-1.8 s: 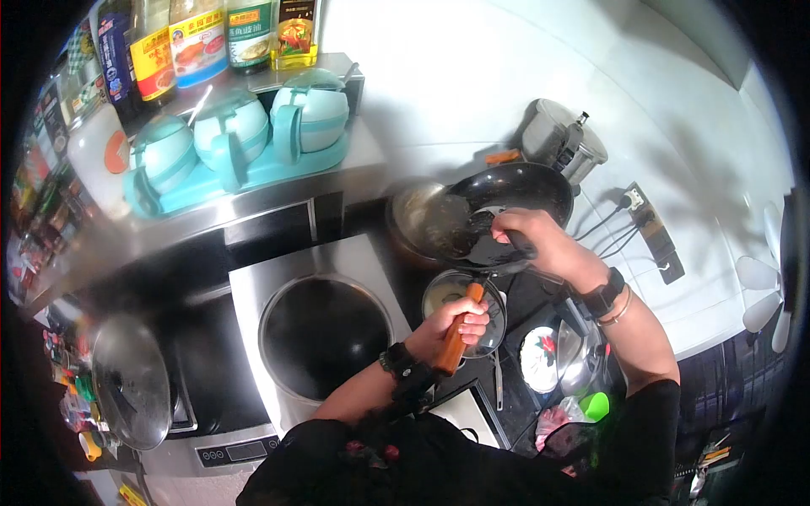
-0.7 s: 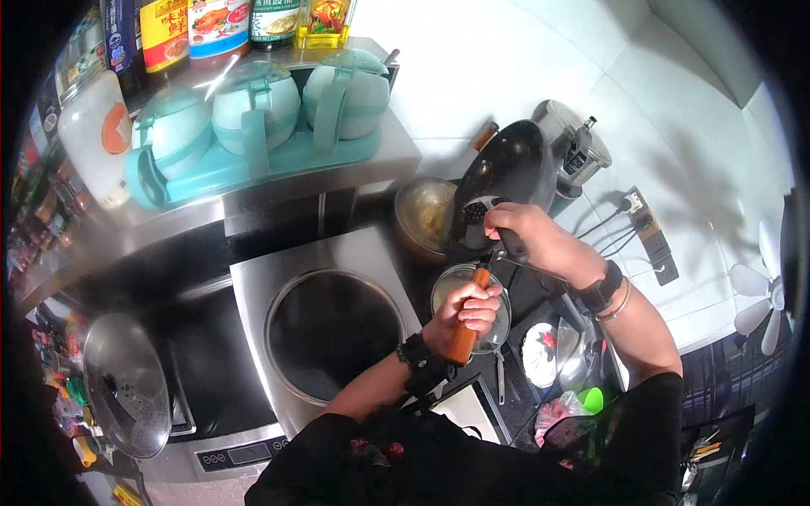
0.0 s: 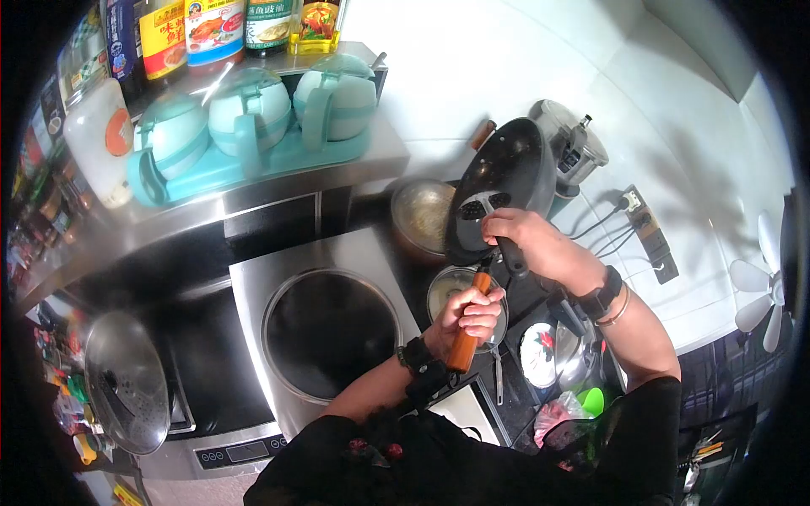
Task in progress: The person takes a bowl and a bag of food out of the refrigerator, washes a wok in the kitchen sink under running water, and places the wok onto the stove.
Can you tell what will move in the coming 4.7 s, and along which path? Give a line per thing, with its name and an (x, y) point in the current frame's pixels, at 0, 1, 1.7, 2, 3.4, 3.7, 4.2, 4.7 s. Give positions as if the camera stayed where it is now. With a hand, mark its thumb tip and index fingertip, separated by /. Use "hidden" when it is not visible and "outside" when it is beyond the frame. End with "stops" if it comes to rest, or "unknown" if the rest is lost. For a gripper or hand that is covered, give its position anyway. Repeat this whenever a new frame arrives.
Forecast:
black wok with wooden handle: (501, 186) (505, 181) (507, 185) (509, 186) (473, 207) (490, 235) (615, 372) (640, 492)
metal skimmer with black handle: (485, 211) (492, 210) (496, 212) (499, 214) (502, 257) (507, 291) (622, 419) outside
left hand: (485, 297)/(486, 299) (491, 300)/(491, 300) (491, 301)/(492, 302) (492, 303)/(493, 303) (456, 330)/(450, 330) (461, 373)/(454, 369) (532, 492)/(526, 485) outside
right hand: (506, 247)/(498, 240) (512, 253)/(502, 245) (519, 255)/(506, 248) (523, 258)/(509, 250) (514, 282)/(516, 277) (540, 312)/(534, 302) (643, 434)/(644, 420) outside

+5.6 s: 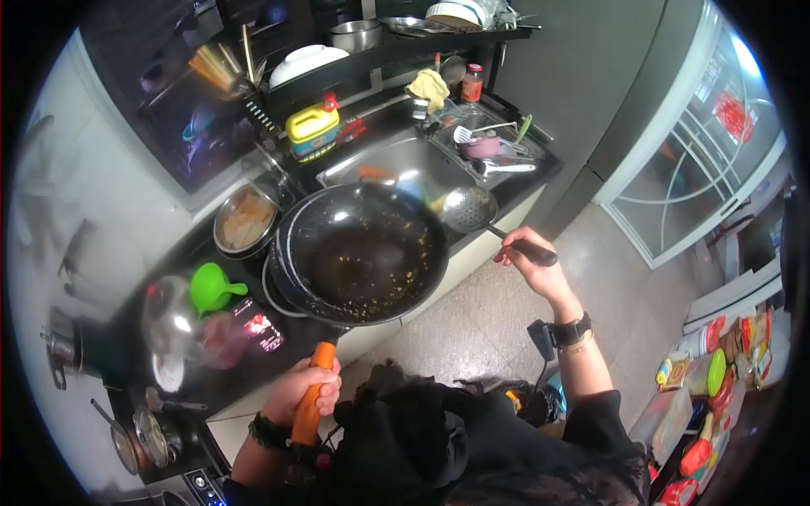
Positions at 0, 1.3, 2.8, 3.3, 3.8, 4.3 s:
black wok with wooden handle: (359, 253) (389, 161) (374, 176) (381, 176) stops
metal skimmer with black handle: (487, 223) (417, 191) hidden (408, 194) stops
left hand: (333, 375)/(336, 372) (428, 207)/(428, 214) (419, 233)/(418, 238) (430, 231)/(426, 236) (457, 212)/(453, 222) (454, 209)/(453, 218)
right hand: (507, 251)/(504, 247) (447, 190)/(434, 187) (329, 100)/(325, 101) (447, 182)/(447, 183) (418, 224)/(422, 226) (488, 165)/(487, 163)

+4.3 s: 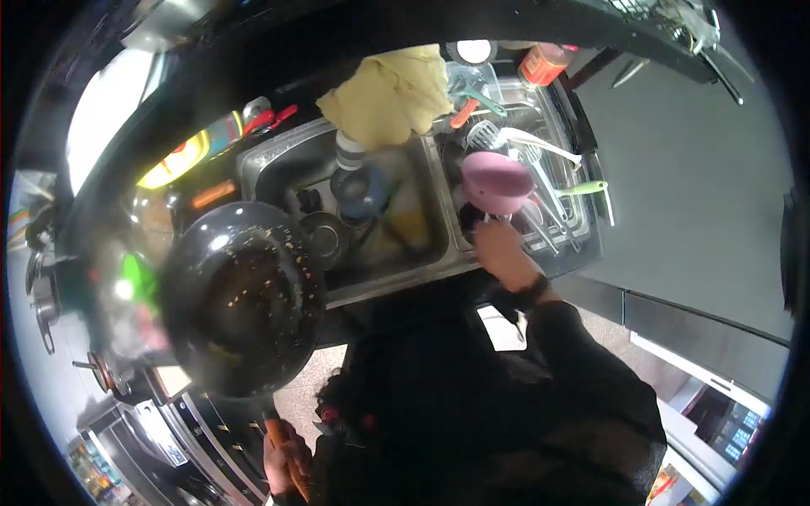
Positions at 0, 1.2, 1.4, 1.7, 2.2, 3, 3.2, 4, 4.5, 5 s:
black wok with wooden handle: (242, 300) (277, 268) (273, 272) (267, 274) (268, 264) (275, 257) (272, 264) (265, 263) (260, 263) (249, 270)
white dish brush: (487, 228) (315, 238) (271, 234) (329, 279) (342, 263) (274, 263) (328, 235) (338, 239) (293, 212) (309, 214)
left hand: (291, 432)/(294, 429) (292, 393)/(298, 381) (290, 392)/(293, 382) (283, 388)/(284, 376) (275, 393)/(274, 379) (289, 405)/(285, 390) (290, 406)/(286, 395) (278, 408)/(270, 392) (272, 406)/(269, 394) (269, 409)/(263, 396)
right hand: (477, 244)/(480, 236) (325, 264)/(326, 261) (282, 254)/(278, 252) (339, 300)/(333, 291) (361, 298)/(350, 281) (307, 292)/(298, 280) (340, 267)/(335, 258) (360, 275)/(348, 257) (307, 247)/(298, 229) (324, 222)/(323, 217)

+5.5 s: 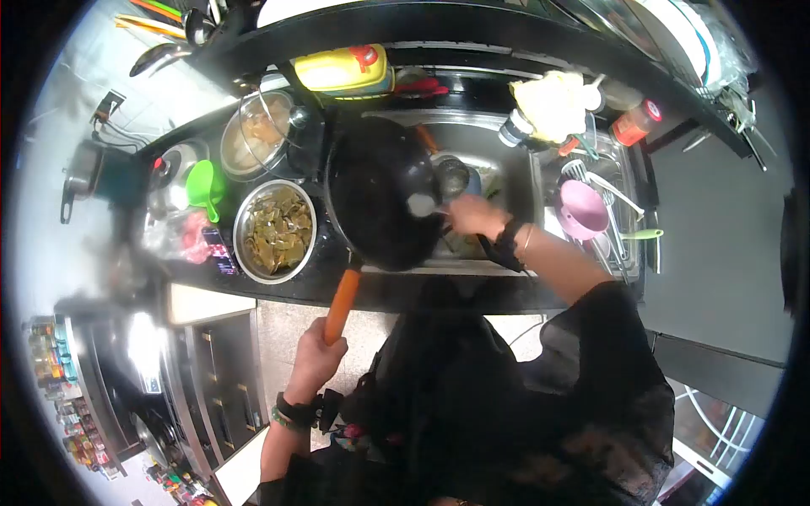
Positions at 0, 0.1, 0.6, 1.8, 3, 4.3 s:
white dish brush: (430, 207) (408, 182) (364, 218) (394, 250) (381, 162) (391, 240)
right hand: (448, 214)/(441, 207) (431, 208)/(424, 200) (394, 255)/(391, 239) (429, 274)/(415, 255) (404, 176)/(398, 181) (410, 259)/(403, 246)

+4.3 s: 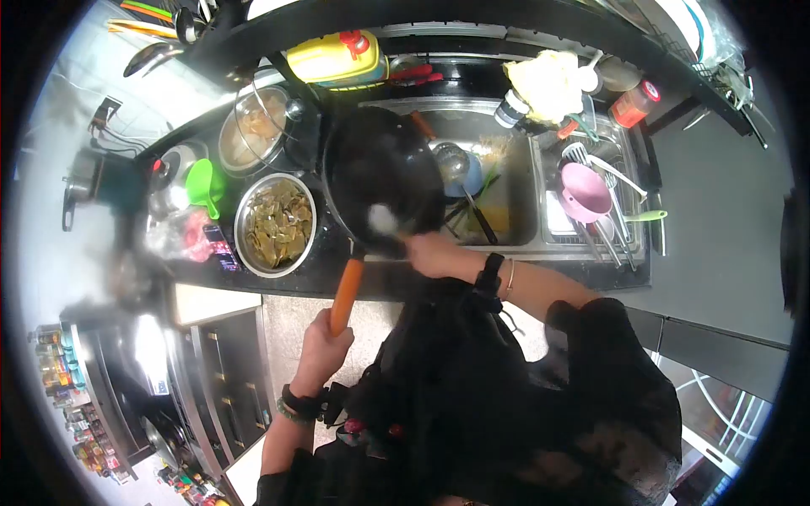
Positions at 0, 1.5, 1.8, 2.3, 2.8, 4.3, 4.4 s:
white dish brush: (391, 228) (419, 231) (418, 236) (395, 166) (403, 160) (392, 133) (405, 135)
right hand: (411, 246)/(404, 234) (455, 254)/(436, 233) (458, 252)/(443, 235) (412, 197)/(409, 188) (410, 195)/(407, 186) (397, 157)/(403, 157) (404, 154)/(412, 153)

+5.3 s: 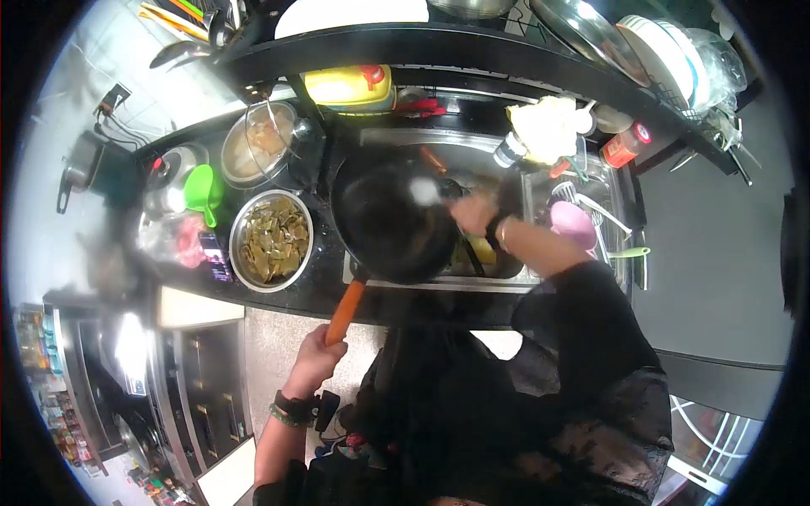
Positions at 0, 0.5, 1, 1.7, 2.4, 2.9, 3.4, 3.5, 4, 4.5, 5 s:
black wok with wooden handle: (396, 215) (412, 215) (417, 214) (410, 212) (403, 215) (399, 217) (400, 217) (401, 217) (403, 217) stops
white dish brush: (434, 196) (440, 231) (461, 214) (450, 204) (435, 208) (454, 221) (432, 243) (447, 223) (471, 233) (401, 255) (425, 256)
left hand: (344, 345)/(341, 336) (355, 347)/(355, 338) (359, 344)/(359, 334) (363, 339)/(364, 330) (362, 340)/(363, 331) (362, 341)/(364, 331) (365, 339)/(365, 327) (366, 339)/(366, 328) (366, 339)/(366, 329) (360, 336)/(362, 327) (359, 333)/(361, 325)
right hand: (458, 220)/(451, 210) (450, 259)/(452, 239) (517, 192)/(531, 176) (490, 211)/(482, 198) (447, 235)/(444, 224) (474, 243)/(466, 233) (455, 262)/(446, 254) (467, 249)/(459, 237) (487, 253)/(482, 244) (429, 267)/(418, 257) (441, 267)/(436, 263)

